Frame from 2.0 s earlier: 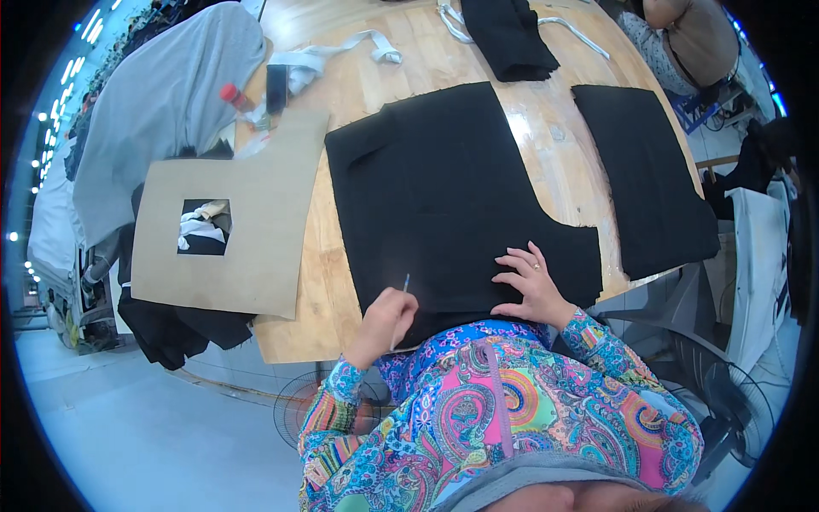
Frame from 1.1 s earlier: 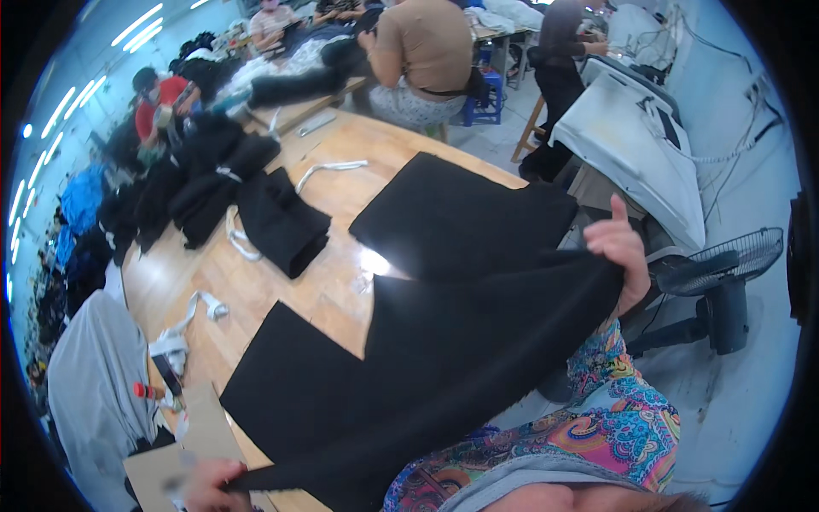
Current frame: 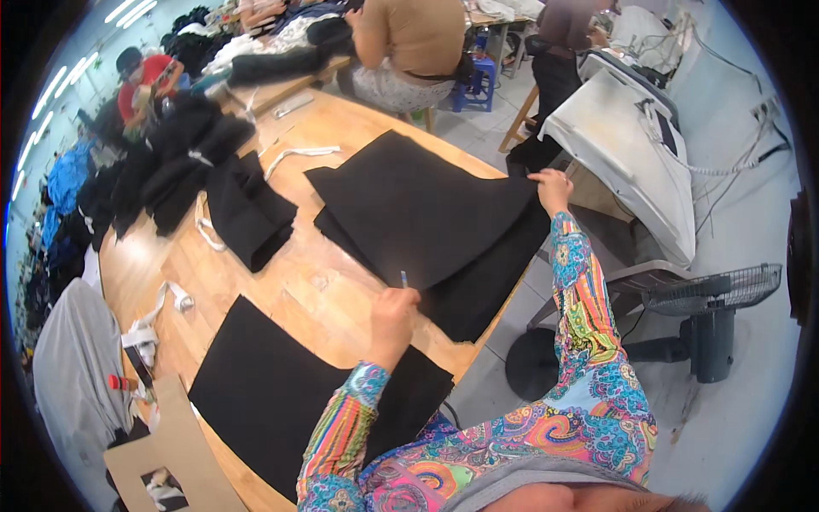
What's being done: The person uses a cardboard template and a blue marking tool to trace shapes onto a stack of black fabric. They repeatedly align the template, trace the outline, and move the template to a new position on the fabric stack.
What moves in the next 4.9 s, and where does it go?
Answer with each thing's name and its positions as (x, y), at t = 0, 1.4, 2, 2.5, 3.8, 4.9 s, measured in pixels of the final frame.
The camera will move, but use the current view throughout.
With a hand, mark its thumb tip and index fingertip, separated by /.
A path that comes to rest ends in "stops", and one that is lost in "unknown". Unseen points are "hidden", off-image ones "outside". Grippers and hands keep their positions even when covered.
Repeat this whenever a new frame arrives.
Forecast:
cardboard template with pocket cutout: (173, 471) (173, 471) (173, 471) (173, 471) (173, 471) outside
thin blue marking pen: (406, 284) (419, 375) hidden hidden (286, 490) outside
left hand: (412, 304)/(414, 301) (429, 396)/(425, 390) (420, 383)/(417, 381) (421, 385)/(416, 383) (288, 477)/(284, 480) outside
right hand: (540, 181)/(529, 178) (278, 299)/(280, 291) (269, 288)/(272, 278) (262, 288)/(261, 274) (355, 448)/(319, 431) (373, 481)/(358, 480)

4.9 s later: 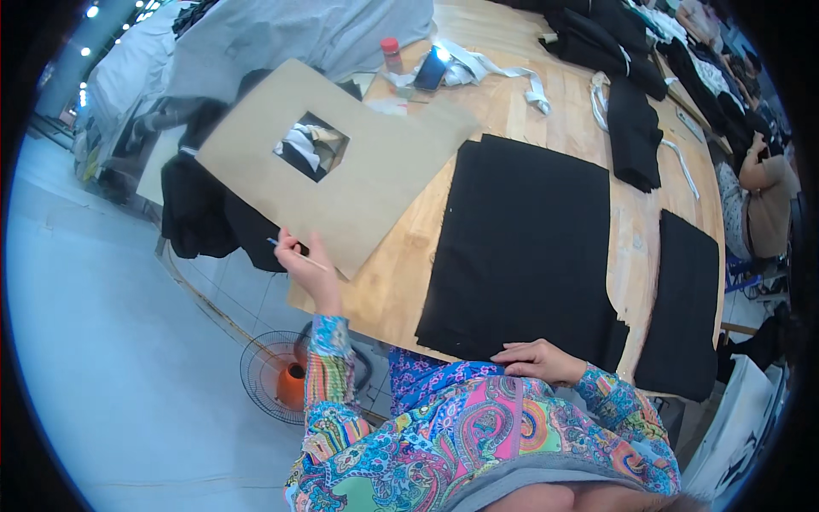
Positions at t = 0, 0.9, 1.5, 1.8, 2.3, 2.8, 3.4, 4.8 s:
cardboard template with pocket cutout: (333, 164) (317, 156) (537, 260) (537, 256) (535, 256) (537, 252) (532, 254) (527, 250)
thin blue marking pen: (298, 255) (258, 317) (442, 267) (449, 252) (455, 257) (456, 258) (437, 329) (430, 324)
left hand: (322, 235)/(303, 237) (251, 245)/(244, 267) (464, 258)/(452, 257) (468, 250)/(458, 243) (472, 254)/(463, 249) (472, 255)/(464, 248) (452, 315)/(442, 314) (442, 315)/(434, 314)
right hand: (508, 368)/(494, 352) (653, 228)/(680, 184) (593, 179)/(616, 138) (495, 184)/(504, 152) (484, 184)/(494, 156) unknown

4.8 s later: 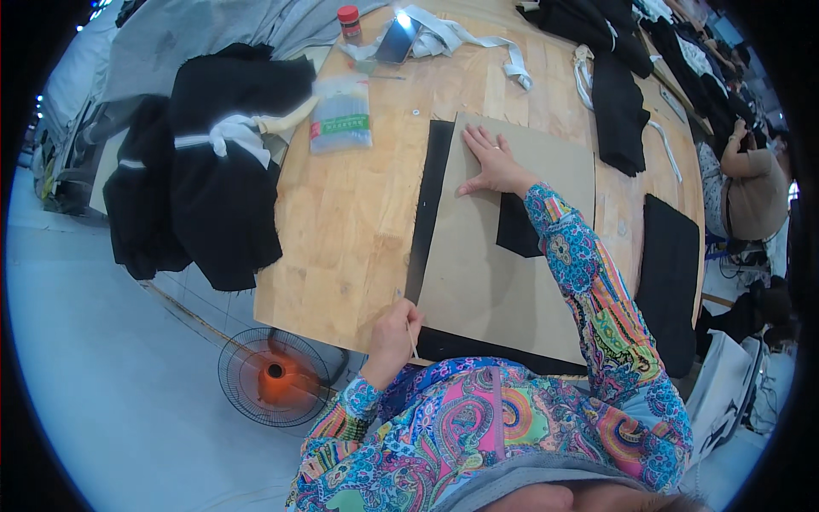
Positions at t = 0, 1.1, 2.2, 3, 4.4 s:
thin blue marking pen: (408, 328) (409, 328) (452, 277) (492, 197) (456, 175)
left hand: (420, 316)/(412, 317) (420, 317)/(412, 317) (456, 280)/(465, 240) (512, 196)/(510, 198) (485, 179)/(479, 178)

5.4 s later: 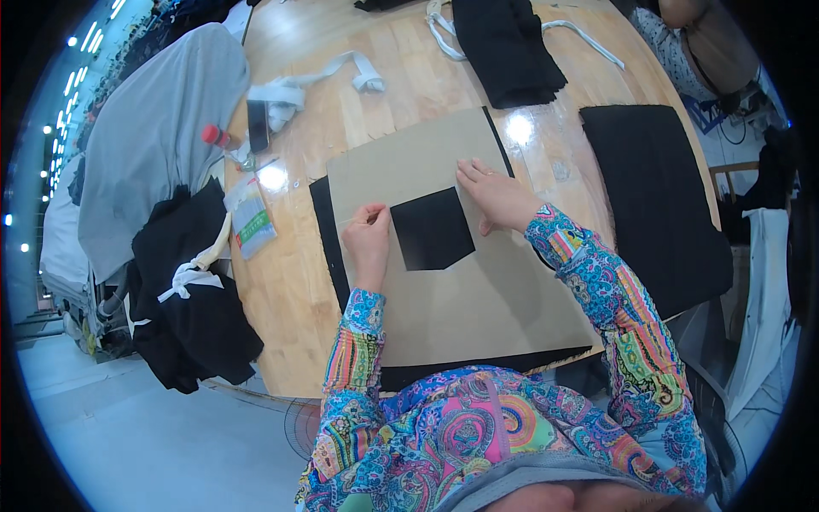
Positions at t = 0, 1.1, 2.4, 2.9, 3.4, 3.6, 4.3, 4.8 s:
thin blue marking pen: (371, 215) (390, 278) (388, 279) (452, 260) (454, 262) (436, 272) (424, 247) (439, 193)
left hand: (382, 209)/(381, 208) (399, 271)/(398, 268) (397, 273)/(396, 270) (463, 256)/(463, 252) (461, 259)/(460, 256) (443, 268)/(443, 265) (437, 238)/(437, 235) (446, 187)/(442, 184)

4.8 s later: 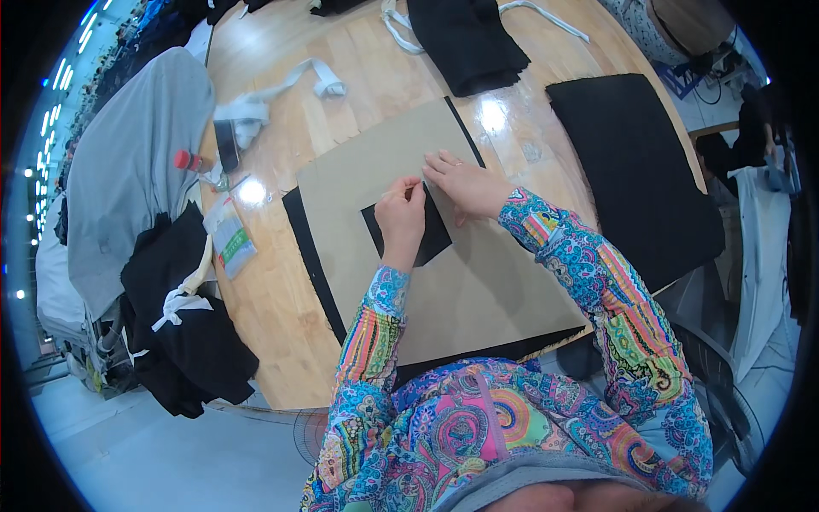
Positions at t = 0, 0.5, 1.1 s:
thin blue marking pen: (411, 189) (438, 230) (407, 191)
left hand: (417, 183)/(414, 180) (440, 228)/(440, 225) (413, 186)/(412, 183)

